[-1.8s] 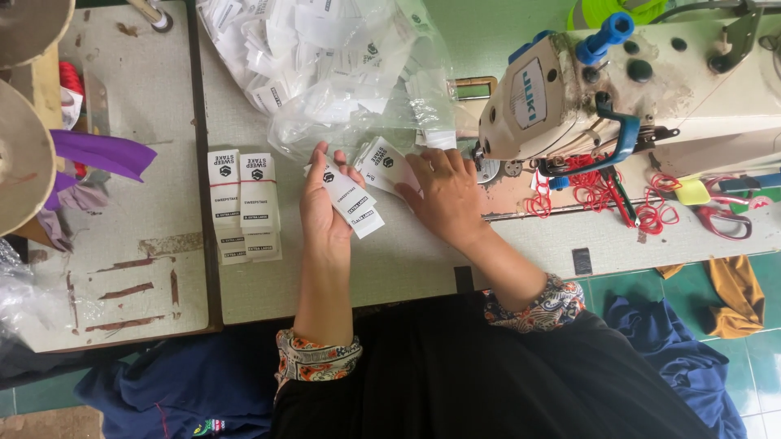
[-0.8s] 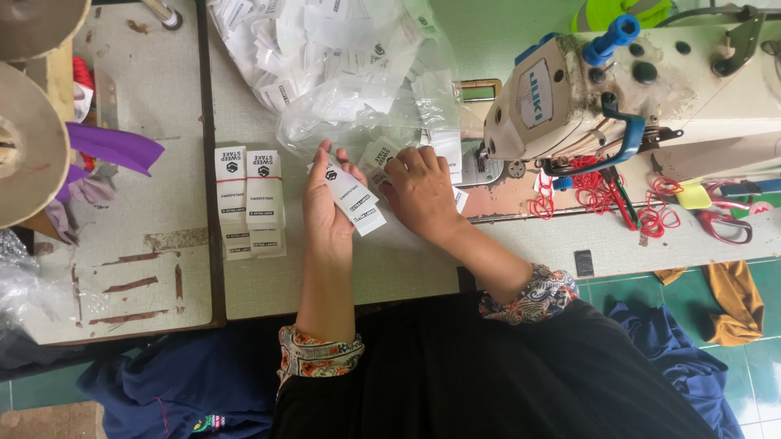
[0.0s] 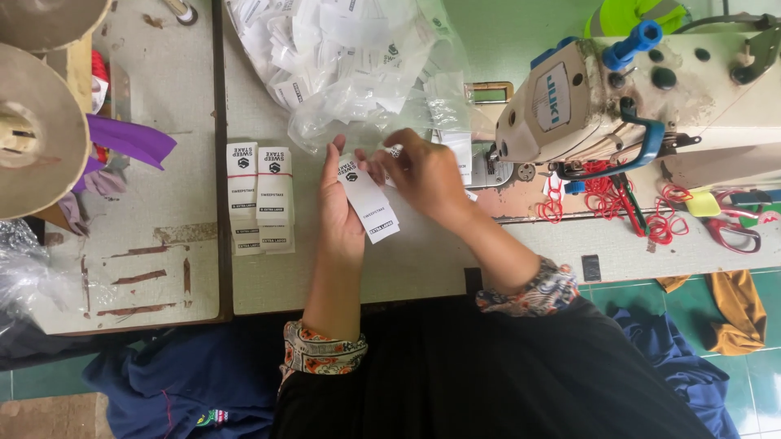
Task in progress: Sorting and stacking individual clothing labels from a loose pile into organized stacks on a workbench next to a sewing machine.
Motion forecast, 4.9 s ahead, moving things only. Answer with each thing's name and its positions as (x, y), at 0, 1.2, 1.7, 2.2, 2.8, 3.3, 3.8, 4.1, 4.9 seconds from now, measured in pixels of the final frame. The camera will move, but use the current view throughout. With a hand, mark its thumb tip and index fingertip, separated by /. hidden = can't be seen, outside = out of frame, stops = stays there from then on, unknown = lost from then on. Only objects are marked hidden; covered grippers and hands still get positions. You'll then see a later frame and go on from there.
white printed clothing label: hidden (409, 165) (361, 181) (357, 185) (352, 184) (354, 183) hidden hidden hidden
white printed clothing label: hidden hidden hidden (415, 171) (411, 173) (403, 172) (358, 182) stops
left hand: (331, 144)/(343, 140) (338, 147)/(339, 142) (317, 144)/(338, 137) (324, 144)/(340, 143) (326, 146)/(337, 143) (331, 146)/(339, 141) (313, 146)/(342, 141) (325, 144)/(340, 152) (324, 146)/(340, 153)
right hand: (380, 156)/(389, 145) (419, 173)/(418, 170) (371, 179)/(374, 151) (423, 188)/(435, 156) (422, 189)/(428, 166) (419, 174)/(412, 173) (379, 183)/(376, 166) (427, 184)/(437, 154) (432, 178)/(432, 175)

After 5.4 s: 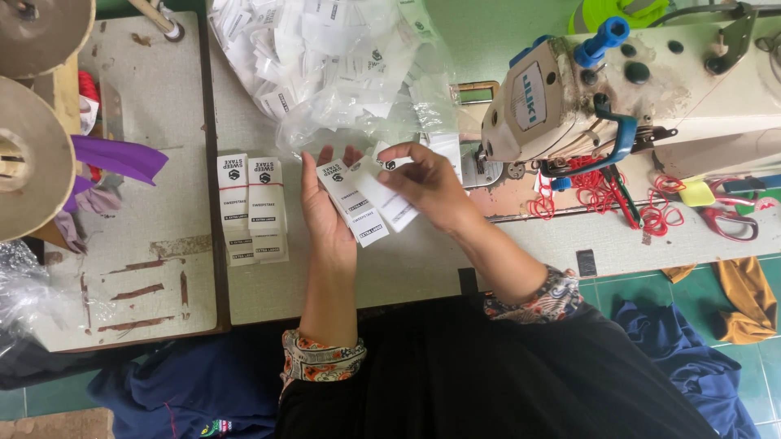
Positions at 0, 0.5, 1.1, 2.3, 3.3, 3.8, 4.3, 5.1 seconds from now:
white printed clothing label: (384, 195) (353, 198) (348, 198) hidden hidden hidden hidden hidden
white printed clothing label: hidden hidden (404, 173) (344, 187) (349, 200) (346, 196) stops
right hand: (380, 181)/(378, 157) (366, 190)/(361, 177) (417, 190)/(423, 164) (376, 202)/(359, 188) (419, 187)/(425, 159) (402, 178)/(402, 158) (415, 165)/(411, 144) (432, 194)/(420, 177)

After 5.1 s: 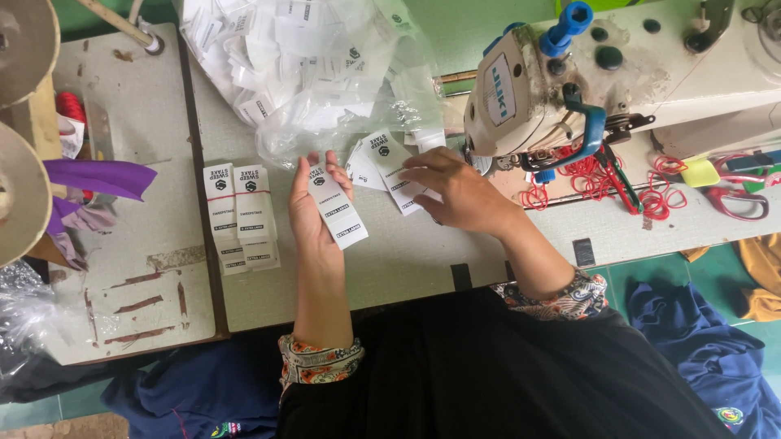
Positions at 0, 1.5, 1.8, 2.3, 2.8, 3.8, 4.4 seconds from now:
white printed clothing label: (397, 173) (399, 170) (396, 165) (389, 173) (342, 199) hidden hidden
right hand: (415, 197)/(400, 180) (414, 183)/(419, 175) (407, 189)/(420, 180) (389, 194)/(388, 164) (361, 223)/(346, 215) (404, 182)/(418, 171) (407, 177)/(408, 167)

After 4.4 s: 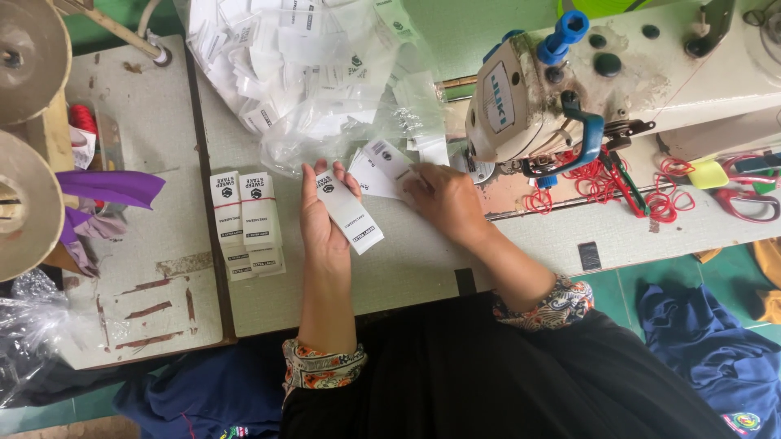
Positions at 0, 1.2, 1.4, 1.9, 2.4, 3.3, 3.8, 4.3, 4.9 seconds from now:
white printed clothing label: (398, 169) (346, 200) (347, 201) (345, 204) (346, 206) (347, 204) hidden hidden hidden
white printed clothing label: hidden (396, 166) (396, 166) (396, 166) (396, 166) (384, 171) (348, 205) stops
right hand: (410, 183)/(411, 172) (365, 204)/(373, 173) (408, 179)/(416, 160) (405, 182)/(410, 161) (406, 181)/(410, 156) (396, 187)/(390, 175) (380, 234)/(362, 204) (416, 172)/(423, 163) (407, 181)/(415, 168)

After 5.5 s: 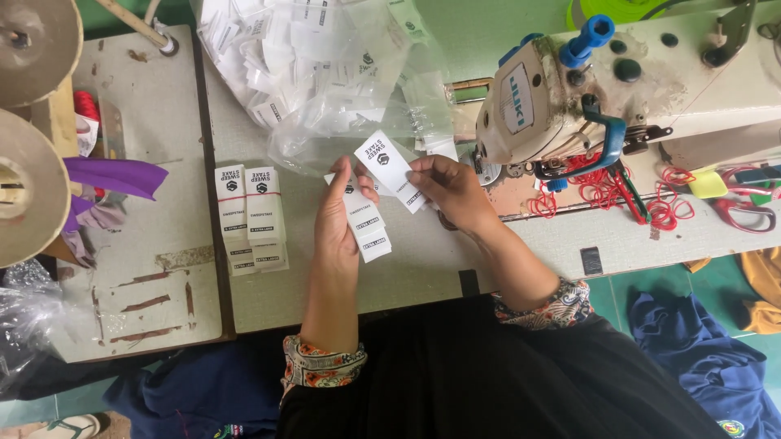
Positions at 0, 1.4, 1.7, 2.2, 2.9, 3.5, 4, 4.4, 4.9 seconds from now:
white printed clothing label: hidden (360, 197) (347, 202) (347, 205) hidden hidden hidden hidden hidden
white printed clothing label: hidden (408, 172) (400, 168) (403, 173) (374, 192) (358, 205) (350, 201) hidden hidden
white printed clothing label: hidden hidden hidden hidden (413, 170) (405, 171) (406, 174) (358, 188) (355, 213)
left hand: (348, 164)/(347, 162) (323, 159)/(342, 151) (315, 163)/(324, 155) (319, 162)/(331, 154) (318, 157)/(348, 154) (327, 162)/(338, 155) (322, 162)/(334, 158) (307, 160)/(339, 158) (308, 163)/(328, 161)
right hand: (411, 180)/(406, 174) (369, 221)/(360, 182) (408, 179)/(407, 166) (425, 171)/(422, 172) (401, 218)/(381, 205) (414, 171)/(419, 162) (415, 179)/(411, 161) (382, 200)/(369, 187) (422, 173)/(423, 155)

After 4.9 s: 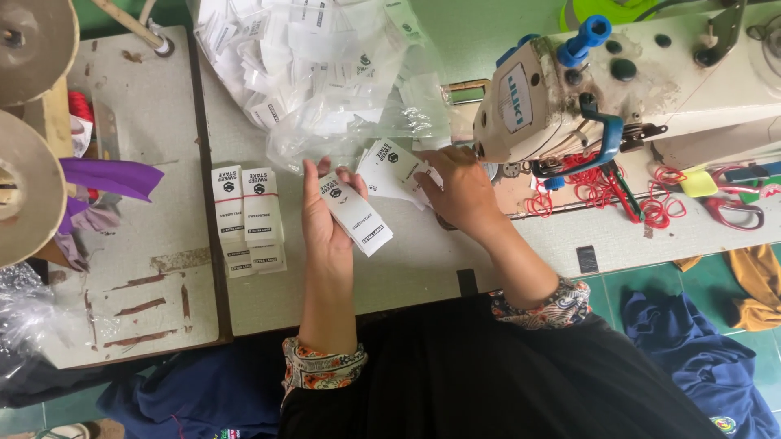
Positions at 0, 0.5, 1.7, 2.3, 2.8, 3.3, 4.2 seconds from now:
white printed clothing label: (404, 167) (403, 165) (348, 201) (347, 202) (353, 202) hidden hidden
white printed clothing label: hidden hidden (399, 166) (399, 166) (390, 179) (359, 199) (342, 198)
right hand: (421, 171)/(422, 154) (418, 178)/(419, 158) (415, 176)/(420, 152) (411, 182)/(414, 164) (420, 175)/(405, 160) (402, 232)/(373, 200) (412, 182)/(417, 159)

